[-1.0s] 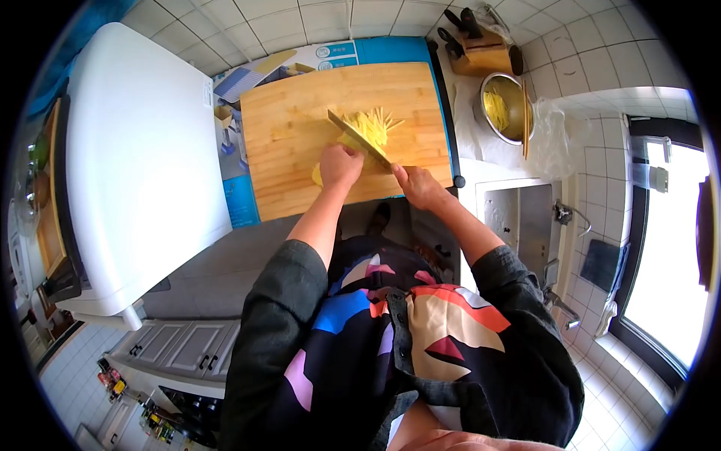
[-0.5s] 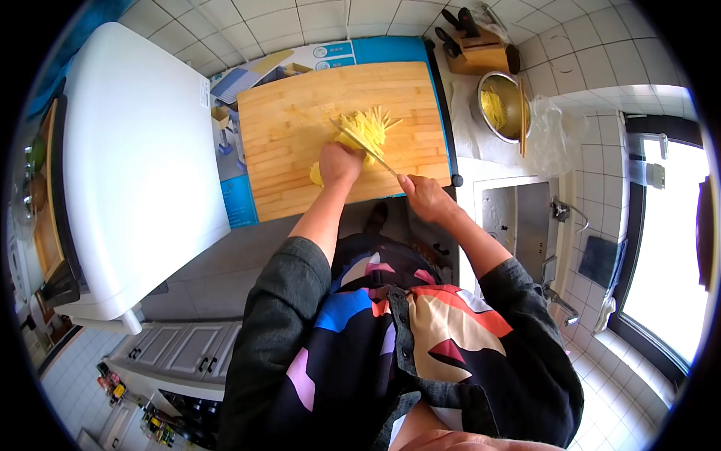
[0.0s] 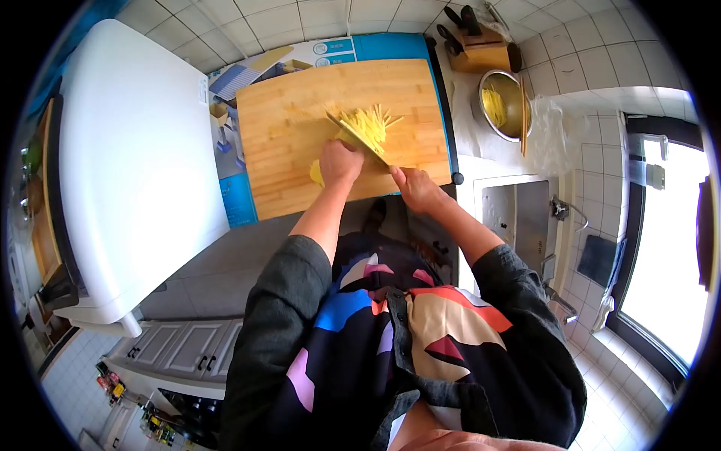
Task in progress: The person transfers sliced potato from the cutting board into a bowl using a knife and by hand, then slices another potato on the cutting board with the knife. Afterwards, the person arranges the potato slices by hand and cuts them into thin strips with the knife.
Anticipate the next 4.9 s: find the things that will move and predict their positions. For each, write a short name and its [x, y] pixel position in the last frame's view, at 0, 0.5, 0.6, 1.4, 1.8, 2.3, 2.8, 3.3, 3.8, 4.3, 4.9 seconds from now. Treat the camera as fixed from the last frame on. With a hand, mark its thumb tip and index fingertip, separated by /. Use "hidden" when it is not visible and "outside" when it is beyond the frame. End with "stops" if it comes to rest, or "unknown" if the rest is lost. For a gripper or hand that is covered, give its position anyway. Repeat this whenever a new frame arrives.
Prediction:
left hand: [359, 148]/[350, 153] [359, 148]/[350, 154] [360, 148]/[352, 155] [361, 150]/[351, 155] [360, 151]/[351, 156] [352, 169]/[324, 138] [361, 167]/[335, 138] [358, 162]/[336, 139] [349, 156]/[342, 156] [351, 160]/[345, 160] [356, 159]/[346, 159]

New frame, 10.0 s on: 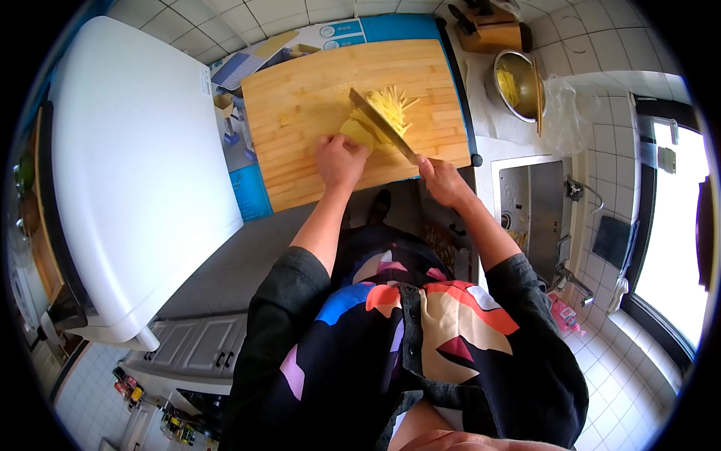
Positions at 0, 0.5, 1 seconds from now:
left hand: [360, 147]/[352, 147] [376, 147]/[369, 148] [384, 139]/[382, 154]

